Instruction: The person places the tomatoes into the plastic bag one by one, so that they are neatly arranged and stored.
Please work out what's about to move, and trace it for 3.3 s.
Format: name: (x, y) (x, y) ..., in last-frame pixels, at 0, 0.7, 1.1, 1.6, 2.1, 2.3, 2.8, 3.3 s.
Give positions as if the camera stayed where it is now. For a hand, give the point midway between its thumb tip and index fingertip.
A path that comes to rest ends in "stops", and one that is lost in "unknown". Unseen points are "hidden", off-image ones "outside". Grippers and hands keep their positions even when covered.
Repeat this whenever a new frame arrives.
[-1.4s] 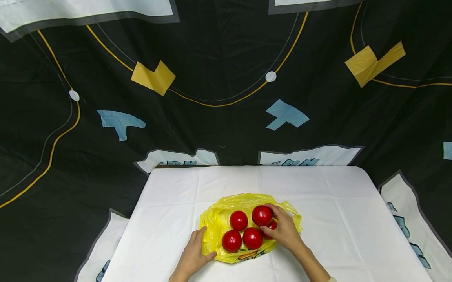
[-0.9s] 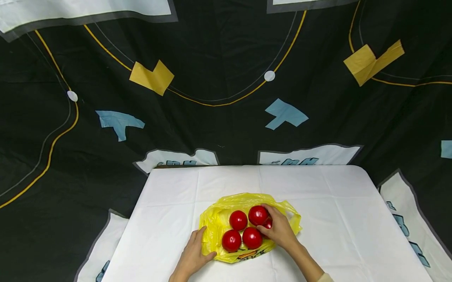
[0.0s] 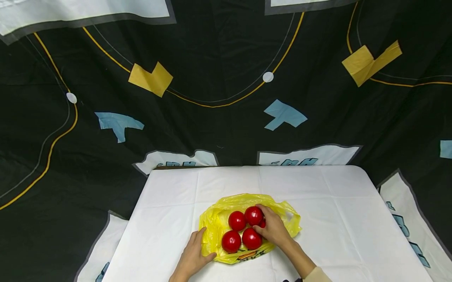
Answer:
right hand: (249, 214) (248, 214) (248, 215) (249, 215) (250, 214) (251, 214) (264, 216) (285, 224)

